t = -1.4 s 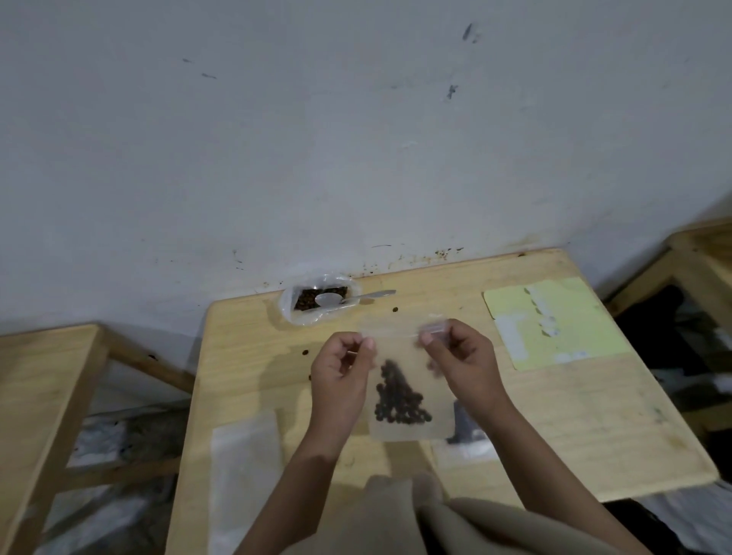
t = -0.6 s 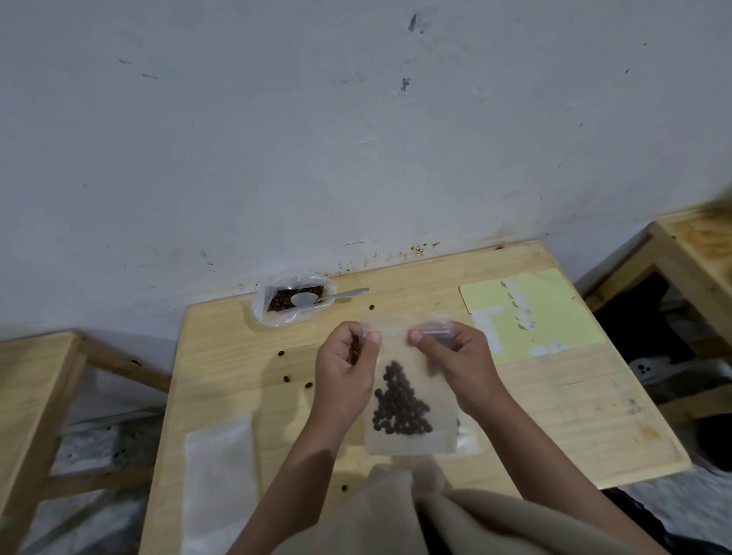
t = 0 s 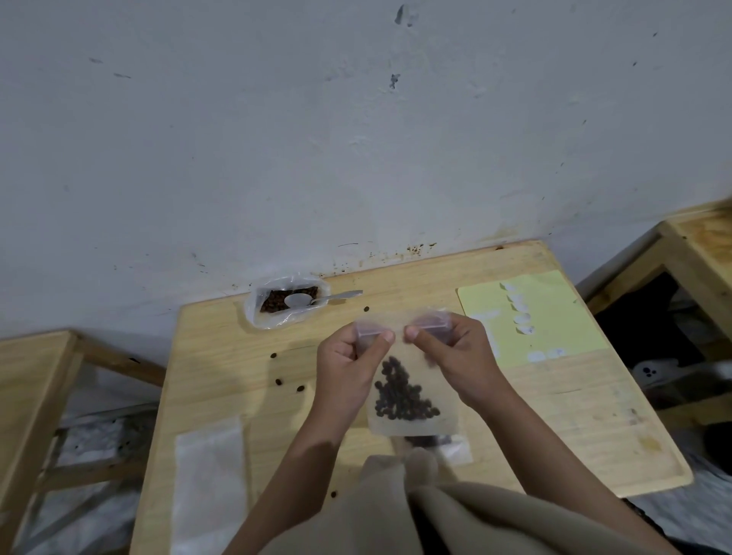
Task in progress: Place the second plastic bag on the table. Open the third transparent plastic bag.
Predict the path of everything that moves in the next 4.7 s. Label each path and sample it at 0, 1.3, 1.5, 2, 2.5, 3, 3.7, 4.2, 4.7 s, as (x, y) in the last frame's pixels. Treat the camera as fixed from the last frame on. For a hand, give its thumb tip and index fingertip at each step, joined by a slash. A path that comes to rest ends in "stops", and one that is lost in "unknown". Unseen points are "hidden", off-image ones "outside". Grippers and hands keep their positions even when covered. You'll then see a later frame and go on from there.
transparent zip bag with black granules: (408, 374) (422, 378) (422, 390) (416, 413) (402, 427) stops
transparent zip bag: (210, 489) (210, 489) (210, 489) (210, 489) (210, 489) (201, 494) (220, 464) (269, 408) (264, 406)
left hand: (390, 334)/(391, 336) (395, 358)/(397, 361) (403, 386)/(394, 385) (376, 413)/(360, 391) (209, 478)/(186, 466) (199, 496)/(190, 484) (214, 428)/(211, 421) (280, 376)/(265, 376) (268, 374)/(251, 373)
right hand: (406, 330)/(407, 334) (439, 363)/(442, 366) (443, 377)/(462, 358) (439, 401)/(442, 384) (257, 453)/(258, 435) (219, 447)/(231, 444) (249, 426)/(249, 428) (313, 384)/(321, 393) (284, 393)/(302, 403)

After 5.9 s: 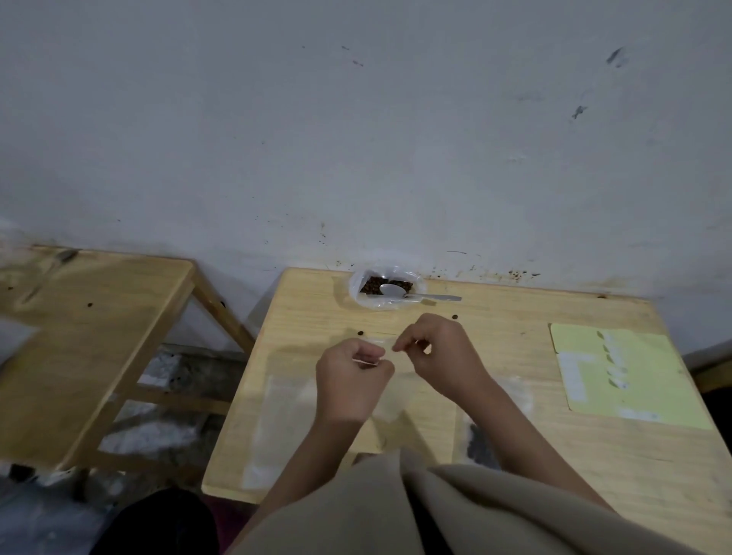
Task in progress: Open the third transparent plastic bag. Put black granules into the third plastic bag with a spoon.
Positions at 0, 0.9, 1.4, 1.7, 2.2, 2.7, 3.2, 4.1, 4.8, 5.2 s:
transparent zip bag: (383, 378) (409, 366) (398, 355) (394, 359) (390, 359) (383, 362) (379, 331) (381, 315) (376, 316) (377, 325)
metal spoon: (417, 295) (417, 295) (417, 295) (417, 295) (417, 295) (417, 295) (409, 287) (407, 278) (426, 290) (433, 296)
left hand: (386, 363)/(387, 354) (422, 405)/(370, 322) (390, 380)/(357, 343) (368, 383)/(350, 355) (407, 389)/(362, 328) (403, 383)/(364, 337) (401, 333)/(369, 289) (403, 314)/(371, 274) (391, 328)/(368, 278) (398, 339)/(377, 292)
right hand: (411, 343)/(394, 349) (425, 366)/(436, 350) (414, 348)/(429, 338) (414, 349)/(428, 345) (397, 353)/(415, 337) (440, 319)/(445, 326) (433, 284)/(432, 284) (423, 274)/(417, 274) (456, 292)/(444, 288) (459, 295)/(446, 289)

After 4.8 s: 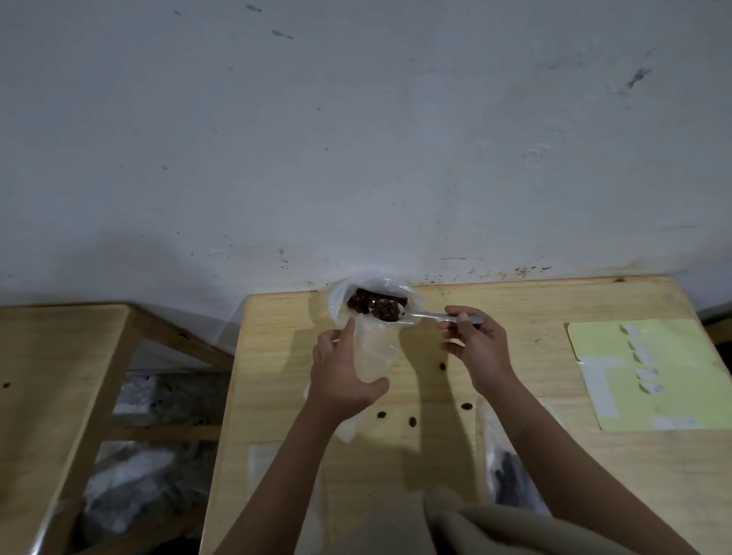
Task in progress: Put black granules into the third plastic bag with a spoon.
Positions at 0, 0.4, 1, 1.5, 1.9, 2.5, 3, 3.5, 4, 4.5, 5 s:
transparent zip bag: (368, 366) (371, 378) (373, 367) (382, 359) (375, 367) (376, 375) (376, 363) (373, 364) (367, 375) stops
metal spoon: (423, 315) (438, 339) (416, 308) (420, 309) (432, 316) (441, 330) (397, 304) (391, 305) (399, 310) (432, 336) (425, 314)
left hand: (389, 375)/(350, 312) (398, 390)/(363, 327) (400, 368)/(350, 312) (408, 355)/(364, 303) (399, 374)/(359, 314) (402, 388)/(363, 324) (401, 373)/(354, 314) (395, 370)/(356, 312) (389, 383)/(348, 323) (391, 392)/(346, 326) (393, 384)/(340, 327)
right hand: (460, 315)/(445, 313) (470, 333)/(453, 330) (434, 293)/(430, 299) (442, 315)/(433, 309) (466, 323)/(453, 318) (473, 331)/(459, 327) (415, 298)/(408, 302) (409, 302)/(399, 300) (426, 307)/(413, 304) (465, 329)/(453, 326) (450, 313)/(438, 308)

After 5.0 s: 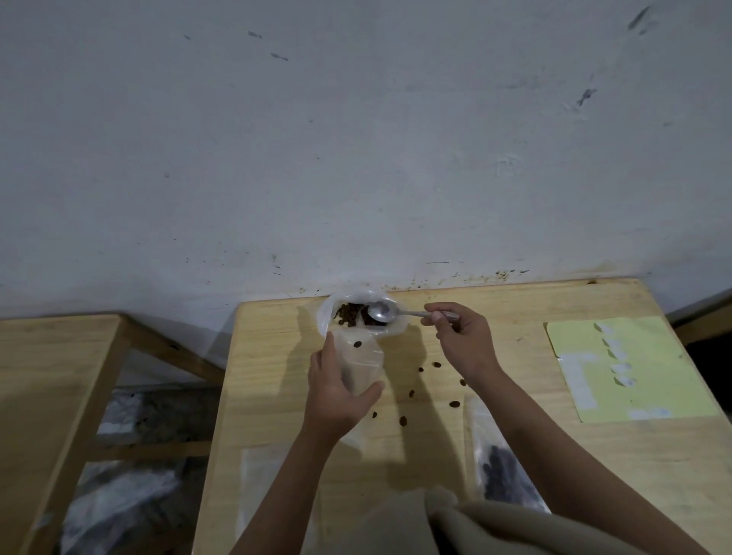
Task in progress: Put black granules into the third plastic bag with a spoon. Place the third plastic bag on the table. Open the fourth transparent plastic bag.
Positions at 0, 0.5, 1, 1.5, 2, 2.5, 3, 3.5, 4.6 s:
transparent zip bag: (358, 375) (364, 370) (414, 405) (474, 508) (496, 543) (525, 543) (558, 505) (537, 474) (515, 472)
transparent zip bag: (261, 481) (261, 481) (261, 481) (261, 481) (261, 481) (261, 481) (261, 481) (261, 481) (302, 483)
metal spoon: (412, 314) (398, 324) stops
left hand: (383, 381)/(332, 328) (393, 371)/(327, 322) (410, 384)/(373, 341) (430, 456)/(436, 466) (459, 482)/(448, 496) (496, 485)/(501, 490) (513, 447)/(515, 453) (485, 420)/(487, 426) (269, 497)/(244, 475)
right hand: (436, 312)/(425, 308) (425, 323)/(448, 313) (436, 372)/(440, 373) (502, 467)/(509, 483) (520, 481)/(531, 504) (519, 493)/(528, 497) (568, 447)/(575, 463) (546, 408)/(550, 428) (299, 477)/(308, 459)

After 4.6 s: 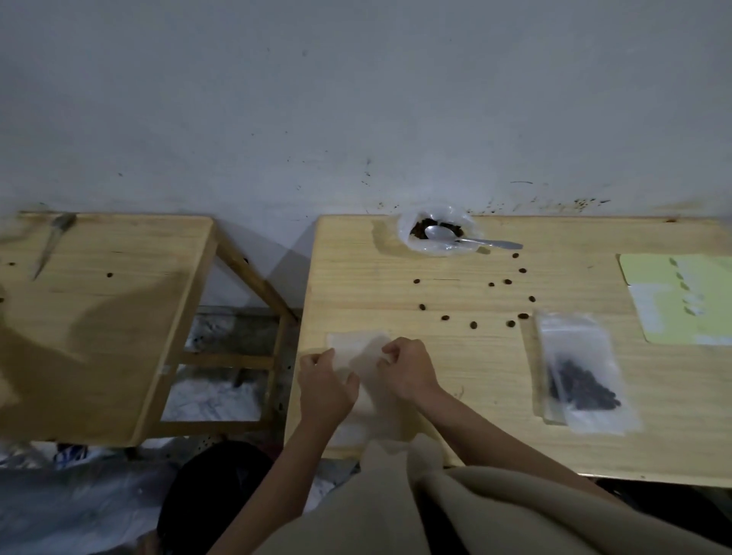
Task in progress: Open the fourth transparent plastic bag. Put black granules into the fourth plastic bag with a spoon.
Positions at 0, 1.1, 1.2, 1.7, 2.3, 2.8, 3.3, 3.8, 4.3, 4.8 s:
transparent zip bag: (361, 385) (455, 312) (468, 304) (502, 266) (496, 303) (500, 305) (500, 297) (491, 306) (463, 294) (440, 261)
left hand: (353, 371)/(328, 356) (462, 267)/(441, 270) (468, 264)/(451, 266) (501, 262)/(498, 254) (496, 283)/(500, 274) (505, 299)/(508, 290) (526, 345)/(473, 251) (500, 348)/(449, 269) (497, 317)/(437, 251) (472, 256)/(420, 214)
right hand: (380, 358)/(385, 348) (462, 289)/(467, 292) (473, 286)/(477, 288) (505, 280)/(513, 273) (516, 280)/(521, 277) (534, 272)/(516, 275) (514, 298)/(540, 278) (515, 305)/(522, 276) (504, 255)/(518, 260) (492, 242)/(493, 236)

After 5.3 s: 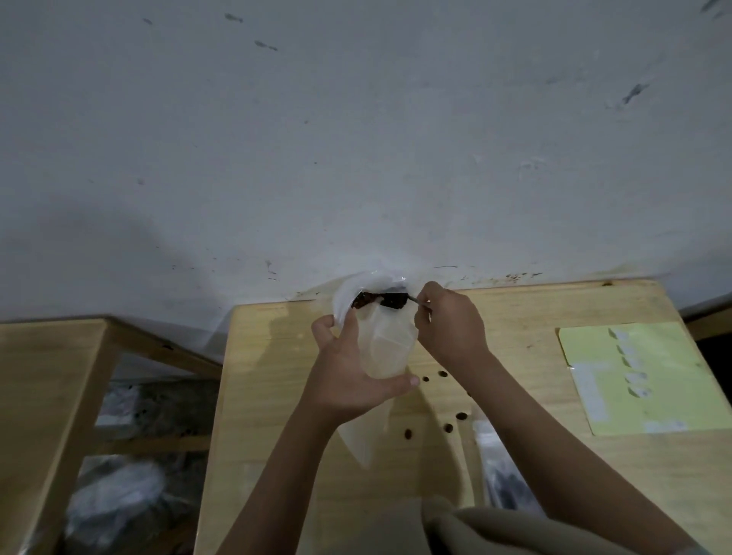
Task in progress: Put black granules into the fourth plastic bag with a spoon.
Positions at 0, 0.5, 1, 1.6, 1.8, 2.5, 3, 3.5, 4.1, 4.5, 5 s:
transparent zip bag: (377, 372) (382, 375) (391, 380) (374, 379) (371, 382) (374, 382) (378, 378) (388, 375) (380, 371) (361, 376) (353, 381)
metal spoon: (409, 298) (413, 307) (438, 319) (437, 325) (446, 331) (433, 333) (433, 322) (431, 321) (426, 329) (424, 325) (438, 335)
left hand: (415, 377)/(353, 302) (420, 384)/(359, 305) (429, 391)/(374, 314) (412, 398)/(359, 319) (406, 404)/(357, 325) (406, 398)/(357, 327) (410, 385)/(365, 320) (419, 385)/(375, 316) (412, 379)/(366, 306) (395, 390)/(346, 311) (385, 401)/(338, 325)
right hand: (428, 307)/(424, 304) (429, 308)/(426, 308) (463, 317)/(451, 317) (474, 329)/(461, 328) (484, 331)/(471, 331) (462, 324)/(450, 327) (454, 314)/(444, 315) (455, 311)/(445, 313) (442, 330)/(431, 328) (459, 326)/(444, 327) (473, 333)/(457, 334)

